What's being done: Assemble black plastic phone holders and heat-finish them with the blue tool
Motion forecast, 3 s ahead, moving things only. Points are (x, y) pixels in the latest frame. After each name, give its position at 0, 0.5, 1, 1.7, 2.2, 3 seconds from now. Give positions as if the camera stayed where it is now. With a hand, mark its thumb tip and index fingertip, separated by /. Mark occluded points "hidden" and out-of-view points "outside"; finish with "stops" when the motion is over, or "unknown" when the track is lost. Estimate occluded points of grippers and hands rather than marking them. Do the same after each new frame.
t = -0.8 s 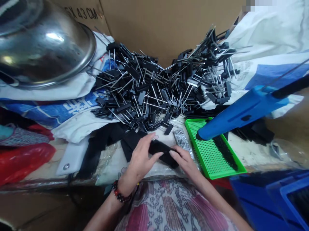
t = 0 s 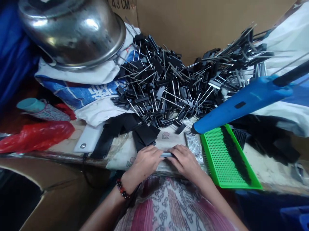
stack of black ribbed plates: (167, 155) (171, 155) (142, 140) hidden hidden hidden
left hand: (164, 157)/(163, 159) (164, 160)/(165, 151) (119, 155)/(111, 139) (103, 153)/(92, 142) (107, 151)/(98, 143) (109, 148)/(100, 138)
right hand: (168, 155)/(167, 152) (169, 152)/(166, 151) (148, 143)/(143, 136) (123, 129)/(116, 126) (124, 131)/(118, 129) (119, 131)/(113, 123)

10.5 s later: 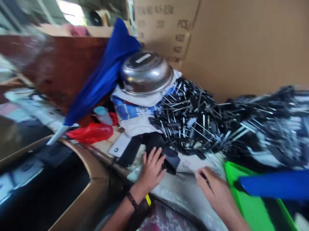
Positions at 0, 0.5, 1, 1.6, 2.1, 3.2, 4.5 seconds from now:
black phone holder body plate: hidden hidden (177, 159) (178, 169) (186, 183) (184, 185) hidden
black clamp with two metal rods: (203, 176) (197, 175) (203, 171) (203, 170) (198, 168) (194, 170) hidden
left hand: (164, 168)/(166, 156) (169, 163)/(174, 160) (174, 160)/(176, 157) (176, 161)/(175, 166) (187, 170)/(190, 172) (193, 179)/(196, 180) unknown
right hand: (199, 175)/(199, 181) (196, 173)/(194, 172) (199, 171)/(199, 168) (206, 167)/(199, 161) (198, 166)/(191, 163) (194, 170)/(188, 166) unknown

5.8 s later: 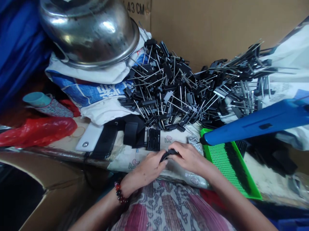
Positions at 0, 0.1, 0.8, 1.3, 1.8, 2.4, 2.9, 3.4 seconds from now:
black phone holder body plate: (164, 158) (163, 160) (160, 162) (161, 165) (161, 168) (163, 153) (178, 163) (169, 159)
black clamp with two metal rods: (171, 153) (170, 150) (169, 150) (170, 153) (170, 154) (163, 137) (172, 179) (166, 175)
left hand: (167, 160)/(170, 160) (166, 158)/(170, 159) (167, 157)/(171, 155) (168, 160)/(169, 161) (168, 164)/(171, 163) (167, 145)/(168, 142) (163, 151)/(175, 158) (175, 161)/(175, 161)
right hand: (171, 153)/(168, 152) (171, 152)/(166, 148) (173, 153)/(167, 147) (173, 157)/(169, 154) (171, 159)/(169, 154) (172, 156)/(174, 154) (183, 145)/(182, 150) (182, 135)/(179, 131)

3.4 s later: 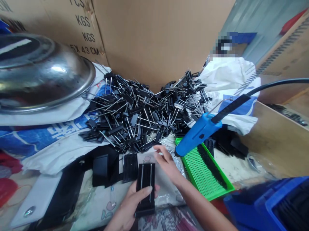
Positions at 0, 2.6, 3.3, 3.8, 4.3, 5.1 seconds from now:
black phone holder body plate: (146, 186) hidden hidden (128, 179) (132, 184) (141, 195)
black clamp with two metal rods: (145, 208) hidden hidden (129, 200) (133, 207) (135, 221)
black clamp with two metal rods: hidden hidden (168, 131) (143, 165) (146, 169) (149, 167)
right hand: (155, 154)/(152, 150) (164, 133)/(167, 126) (168, 131)/(166, 129) (151, 161)/(142, 167) (150, 166)/(143, 162) (151, 166)/(145, 165)

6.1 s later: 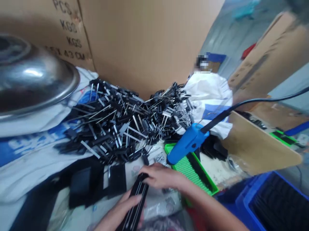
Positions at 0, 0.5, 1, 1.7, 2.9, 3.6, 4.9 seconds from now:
black clamp with two metal rods: (142, 178) (144, 183) (144, 186) (139, 185) (139, 185) (141, 181) hidden
right hand: (144, 181)/(139, 180) (145, 183)/(142, 187) (145, 187)/(145, 188) (142, 187)/(135, 186) (143, 195)/(131, 179) (148, 186)/(139, 171) (206, 151)/(209, 153)

